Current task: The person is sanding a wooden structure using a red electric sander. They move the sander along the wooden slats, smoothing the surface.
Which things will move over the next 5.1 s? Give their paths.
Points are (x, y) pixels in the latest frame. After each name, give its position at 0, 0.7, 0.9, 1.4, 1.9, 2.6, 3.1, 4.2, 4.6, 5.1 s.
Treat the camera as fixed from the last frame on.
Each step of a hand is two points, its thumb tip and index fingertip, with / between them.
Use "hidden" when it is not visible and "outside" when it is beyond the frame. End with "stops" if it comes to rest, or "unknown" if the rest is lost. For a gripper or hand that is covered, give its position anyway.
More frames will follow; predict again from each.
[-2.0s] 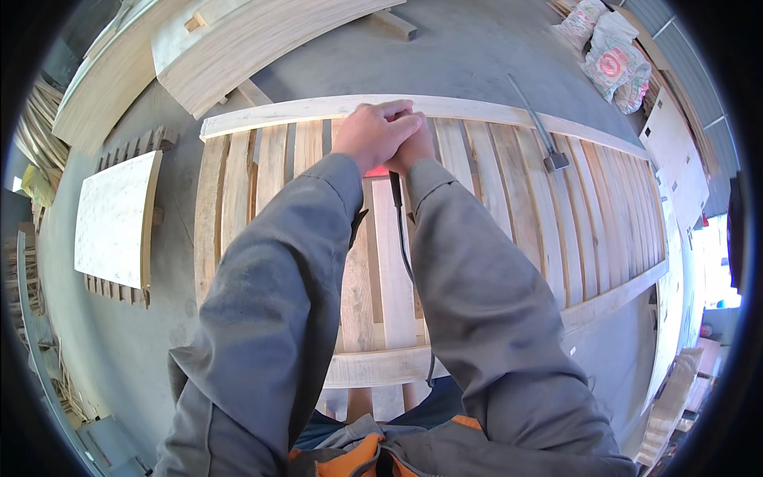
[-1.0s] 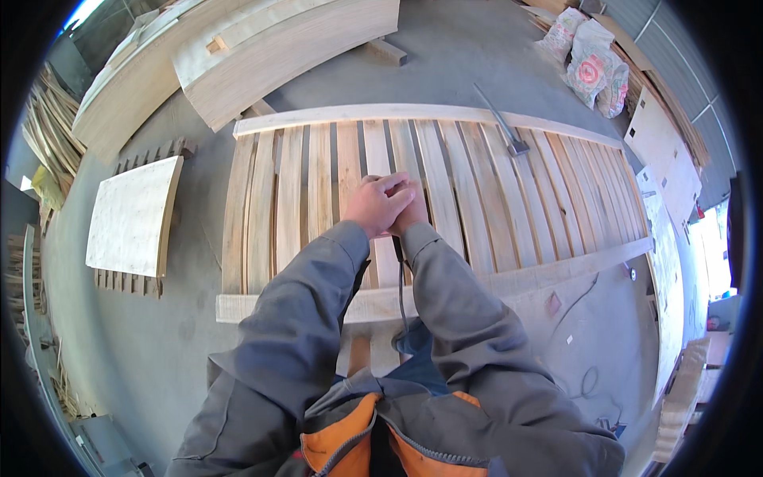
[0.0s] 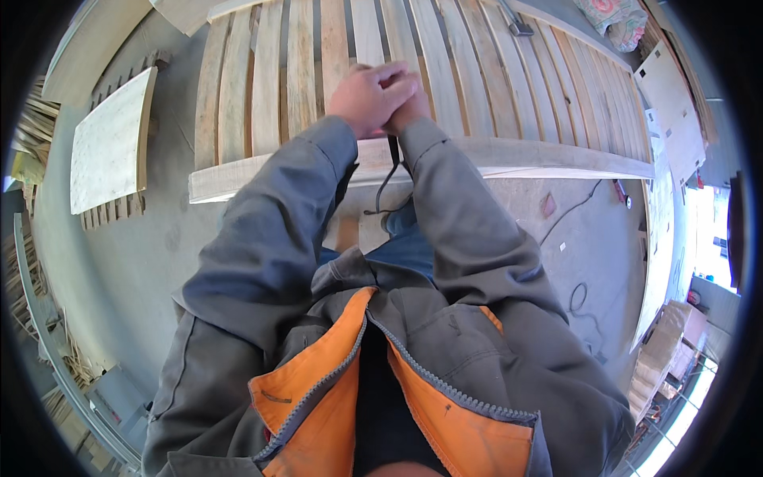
red electric sander: (377, 131) (361, 78) (359, 64) (371, 37) (365, 14) (369, 21) (376, 53) (371, 119) (342, 137) (340, 128)
left hand: (409, 83)/(401, 64) (395, 30)/(390, 21) (389, 17)/(385, 10) outside outside outside (399, 9)/(390, 2) (405, 68)/(394, 54) (370, 90)/(365, 70) (372, 76)/(368, 60)
right hand: (368, 101)/(375, 86) (357, 53)/(370, 37) (355, 40)/(371, 22) (365, 14)/outside outside (364, 3)/outside (370, 36)/(378, 20) (357, 89)/(366, 71) (327, 115)/(361, 79) (333, 102)/(362, 65)

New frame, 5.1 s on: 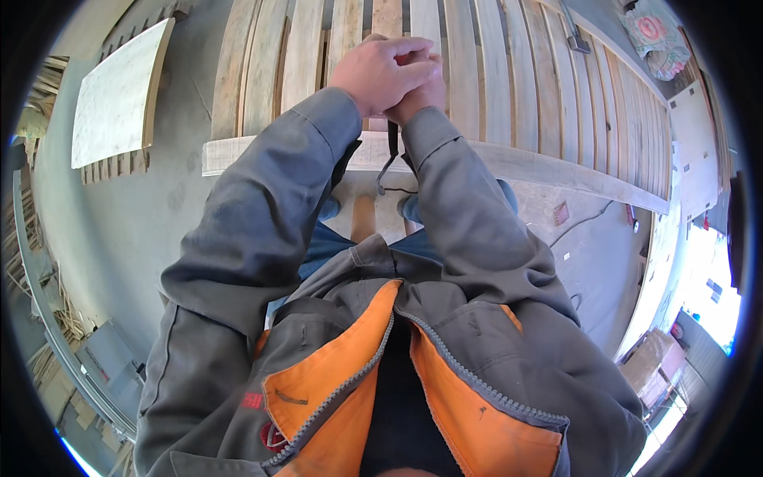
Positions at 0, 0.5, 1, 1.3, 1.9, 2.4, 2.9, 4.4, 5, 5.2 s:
red electric sander: (380, 116) (379, 78) (384, 50) (383, 30) outside outside outside (383, 83) (380, 117) (379, 124)
left hand: (430, 69)/(424, 47) (428, 30)/(417, 15) unknown
right hand: (373, 85)/(410, 49) (374, 48)/(388, 20) (381, 17)/outside (381, 5)/outside outside outside outside (374, 54)/(398, 28) (372, 84)/(390, 58) (371, 88)/(387, 60)

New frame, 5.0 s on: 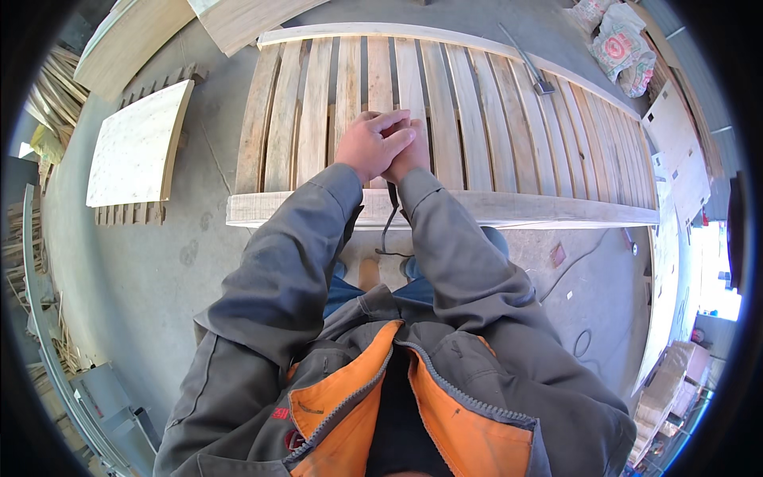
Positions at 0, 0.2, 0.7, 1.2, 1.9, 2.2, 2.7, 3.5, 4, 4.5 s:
red electric sander: (380, 176) (379, 182) (381, 182) (382, 168) (381, 148) (381, 140) (380, 124) (386, 95) (382, 79) (374, 68)
left hand: (408, 134)/(404, 115) (409, 140)/(404, 121) (418, 139)/(411, 124) (419, 124)/(412, 111) (416, 104)/(409, 93) (414, 95)/(411, 84) (414, 81)/(409, 74) (422, 55)/(415, 48) (415, 40)/(410, 36) (406, 28)/(400, 25)
right hand: (372, 149)/(386, 126) (371, 153)/(383, 128) (378, 154)/(387, 136) (380, 140)/(390, 122) (379, 123)/(390, 104) (376, 120)/(387, 93) (371, 100)/(389, 78) (384, 71)/(391, 61) (377, 56)/(390, 40) (372, 49)/(382, 36)

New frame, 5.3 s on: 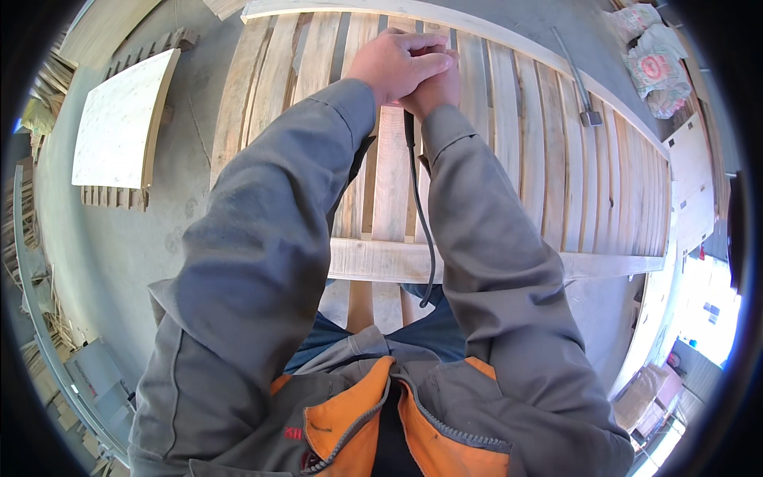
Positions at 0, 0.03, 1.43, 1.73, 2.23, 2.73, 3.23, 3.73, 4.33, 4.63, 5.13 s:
red electric sander: (396, 104) (396, 105) (387, 196) (385, 214) (383, 232) (382, 205) (382, 174) (385, 143) (387, 115) (389, 102) (390, 81)
left hand: (445, 63)/(438, 45) (444, 65)/(438, 47) (435, 165)/(430, 132) (437, 188)/(433, 151) (437, 207)/(435, 169) (439, 176)/(429, 138) (440, 135)/(431, 108) (442, 99)/(429, 79) (441, 69)/(431, 53) (442, 54)/(431, 39) (440, 34)/(432, 24)
right hand: (391, 78)/(407, 52) (390, 82)/(406, 54) (384, 162)/(401, 133) (379, 172)/(399, 151) (382, 187)/(410, 156) (379, 164)/(411, 136) (380, 137)/(405, 104) (385, 104)/(404, 84) (391, 78)/(403, 60) (395, 66)/(406, 50) (395, 49)/(405, 35)

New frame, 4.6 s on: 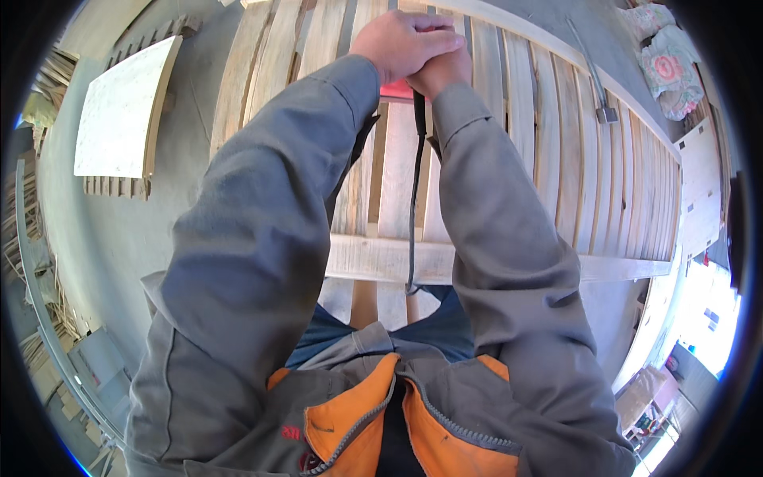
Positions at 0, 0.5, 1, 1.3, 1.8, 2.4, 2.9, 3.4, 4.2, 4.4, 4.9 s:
red electric sander: (397, 89) (399, 68) (399, 46) (399, 33) (400, 59) (398, 111) (387, 159) (385, 197) (387, 229) (387, 229) (391, 184)
left hand: (455, 41)/(443, 24) (453, 19)/(444, 8) outside outside (457, 13)/(448, 4) (457, 64)/(445, 48) (452, 115)/(439, 92) (448, 165)/(437, 135) (445, 213)/(436, 162) (441, 198)/(424, 151) (447, 145)/(432, 113)
right hand: (404, 52)/(416, 35) (404, 34)/(414, 20) (407, 14)/(417, 4) (398, 4)/outside (403, 29)/(416, 14) (406, 74)/(415, 61) (386, 120)/(411, 89) (383, 154)/(407, 125) (388, 181)/(412, 158) (380, 175)/(416, 152) (388, 131)/(422, 112)

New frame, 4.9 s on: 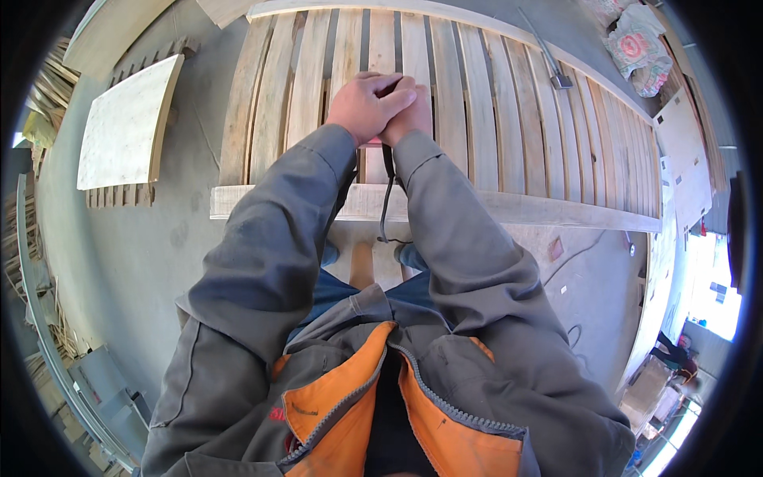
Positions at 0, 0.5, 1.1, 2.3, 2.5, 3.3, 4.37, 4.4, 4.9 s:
red electric sander: (374, 141) (378, 115) (375, 90) (379, 43) (377, 37) (379, 52) (375, 115) (373, 118) (372, 148)
left hand: (411, 95)/(400, 81) (411, 66)/(401, 57) (407, 41)/(397, 37) outside/(399, 0) outside (406, 5)/(399, 7) (404, 66)/(397, 59) (402, 68)/(395, 61) (401, 99)/(397, 87)
right hand: (369, 102)/(395, 88) (373, 81)/(397, 65) (369, 60)/(398, 44) (374, 19)/(390, 6) (378, 10)/(389, 3) (379, 26)/(398, 15) (378, 81)/(397, 69) (377, 83)/(396, 72) (377, 106)/(397, 99)

